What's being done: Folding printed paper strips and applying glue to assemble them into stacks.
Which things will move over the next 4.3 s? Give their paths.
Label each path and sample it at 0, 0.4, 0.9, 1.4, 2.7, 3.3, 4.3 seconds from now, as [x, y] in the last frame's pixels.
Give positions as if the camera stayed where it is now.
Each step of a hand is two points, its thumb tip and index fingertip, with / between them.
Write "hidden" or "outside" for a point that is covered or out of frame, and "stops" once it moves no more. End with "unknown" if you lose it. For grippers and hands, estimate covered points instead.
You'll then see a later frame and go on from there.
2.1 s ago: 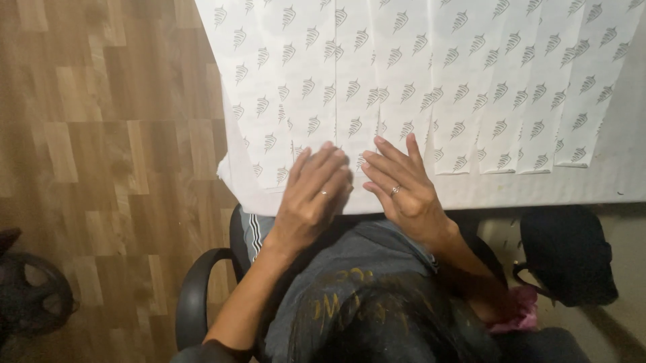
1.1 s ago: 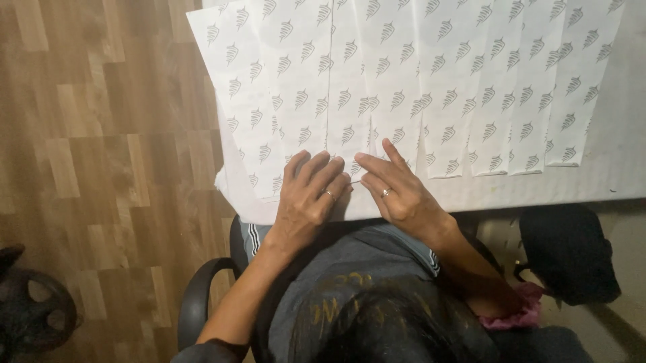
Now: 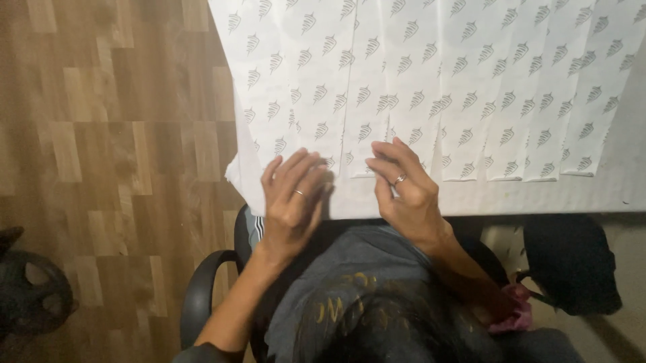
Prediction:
left hand: [332, 181]/[328, 168] [315, 181]/[317, 173] [322, 178]/[321, 175] [314, 174]/[317, 171] [277, 186]/[273, 175] [277, 185]/[279, 178] [277, 175]/[273, 170]
right hand: [375, 168]/[368, 161] [329, 182]/[330, 172] [335, 175]/[340, 177] [332, 171]/[334, 163] [284, 183]/[287, 179] [283, 187]/[290, 179] [296, 174]/[294, 170]

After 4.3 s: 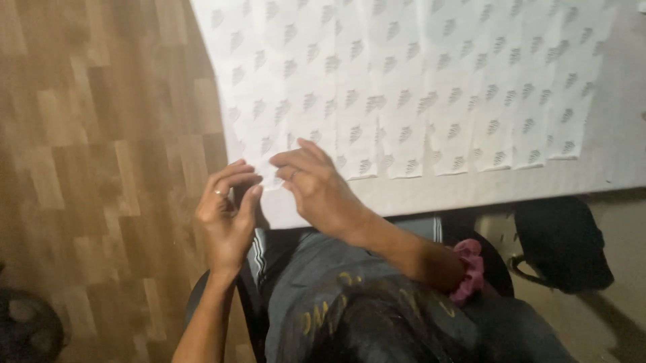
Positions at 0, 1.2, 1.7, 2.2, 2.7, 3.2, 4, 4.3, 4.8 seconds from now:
white glue bottle with red tip: hidden outside outside outside outside outside outside [635, 158] [640, 165]
left hand: [262, 184]/[256, 179] [508, 135]/[525, 111] [565, 133]/[576, 131] [542, 159]/[554, 132] [535, 165]/[547, 139] [545, 168]/[549, 136] [558, 130]/[553, 140] [545, 133]/[549, 133] [521, 142]/[515, 143]
right hand: [281, 180]/[278, 177] [541, 150]/[553, 130] outside outside [625, 163]/outside [640, 166]/outside [622, 163]/outside [594, 160]/outside [601, 169]/[639, 166]

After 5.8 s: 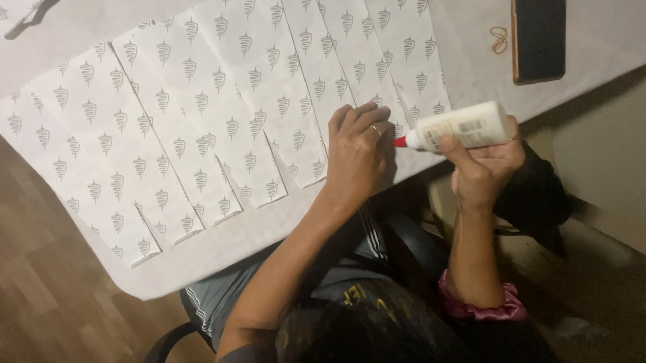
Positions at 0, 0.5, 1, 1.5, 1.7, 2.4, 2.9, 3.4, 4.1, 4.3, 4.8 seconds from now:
white glue bottle with red tip: [458, 129] [500, 122] [421, 140] [447, 135] [423, 140] [408, 146] [359, 164] [375, 160] [369, 158] [360, 157] [398, 155]
left hand: [386, 133]/[389, 129] [370, 131]/[374, 121] [353, 167]/[349, 148] [350, 154]/[349, 146] [348, 151]/[349, 146] [302, 167]/[305, 164] [318, 190]/[307, 169] [306, 175]/[307, 163] [255, 187]/[256, 193] [264, 189]/[259, 189] [307, 175]/[303, 175]
right hand: [443, 135]/[474, 124] [485, 129]/[516, 108] [404, 150]/[436, 134] [429, 142]/[464, 126] [405, 150]/[436, 134] [396, 156]/[430, 135] [348, 178]/[371, 155] [358, 172]/[385, 149] [361, 166]/[376, 153] [350, 166]/[367, 148] [385, 158]/[400, 148]

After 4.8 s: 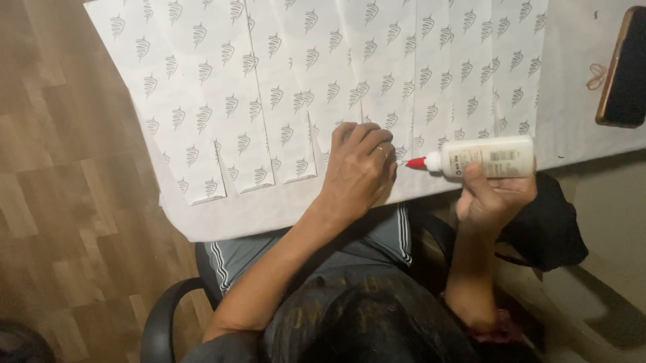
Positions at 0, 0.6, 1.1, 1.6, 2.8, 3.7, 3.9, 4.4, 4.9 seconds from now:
white glue bottle with red tip: [483, 158] [445, 157] [468, 155] [388, 165] [430, 159] [385, 158] [359, 161] [392, 154] [315, 162]
left hand: [389, 156]/[388, 155] [374, 156]/[388, 152] [332, 152]/[338, 152] [342, 184]/[339, 162] [290, 157]/[297, 159] [295, 178]/[291, 171] [292, 175]/[292, 169] [273, 170]/[280, 169] [254, 200]/[245, 178]
right hand: [470, 158]/[488, 153] [427, 160]/[460, 145] [452, 158]/[490, 140] [376, 178]/[398, 157] [414, 168]/[446, 147] [374, 171]/[401, 149] [345, 174]/[372, 154] [379, 163]/[409, 144] [305, 176]/[325, 155]

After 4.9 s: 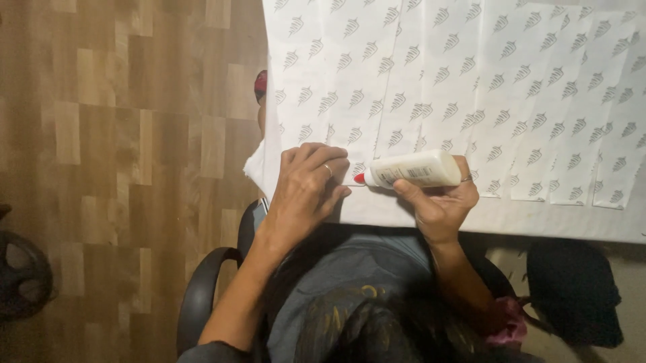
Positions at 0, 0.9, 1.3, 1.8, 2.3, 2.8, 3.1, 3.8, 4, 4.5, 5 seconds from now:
white glue bottle with red tip: [413, 170] [392, 168] [444, 172] [355, 164] [386, 165] [349, 165] [493, 165] outside outside stops
left hand: [347, 190]/[348, 167] [341, 169]/[347, 166] [318, 161]/[324, 160] [299, 188]/[297, 166] [300, 175]/[297, 165] [284, 162]/[299, 164] [297, 169]/[313, 158] [592, 222]/[565, 216] [570, 195]/[597, 197] [575, 191]/[589, 189] [571, 188]/[576, 185]
right hand: [398, 181]/[424, 167] [375, 179]/[401, 165] [428, 180]/[462, 164] [340, 176]/[364, 159] [369, 177]/[399, 158] [329, 178]/[354, 160] [490, 172]/[508, 159] outside outside [608, 194]/[614, 191] [617, 185]/[612, 189]

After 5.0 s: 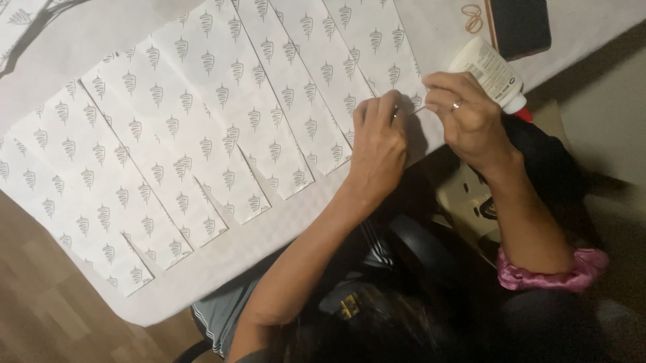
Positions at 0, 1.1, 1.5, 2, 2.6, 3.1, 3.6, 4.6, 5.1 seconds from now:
black phone in orange case: [520, 26] [520, 26] [520, 26] [520, 26] [520, 26] [520, 26] [503, 4] outside outside
left hand: [399, 121]/[402, 115] [392, 115]/[397, 102] [405, 119]/[403, 108] [358, 149]/[365, 144] [354, 148]/[360, 149] [356, 156]/[356, 138] [335, 160]/[353, 135] [364, 135]/[365, 136] [339, 165]/[338, 161]
right hand: [425, 96]/[426, 101] [437, 92]/[433, 85] [437, 85]/[430, 87] [381, 136]/[379, 132] [380, 129]/[383, 130] [367, 129]/[379, 114] [479, 20]/[483, 11] [372, 128]/[373, 117] [361, 149]/[359, 139]

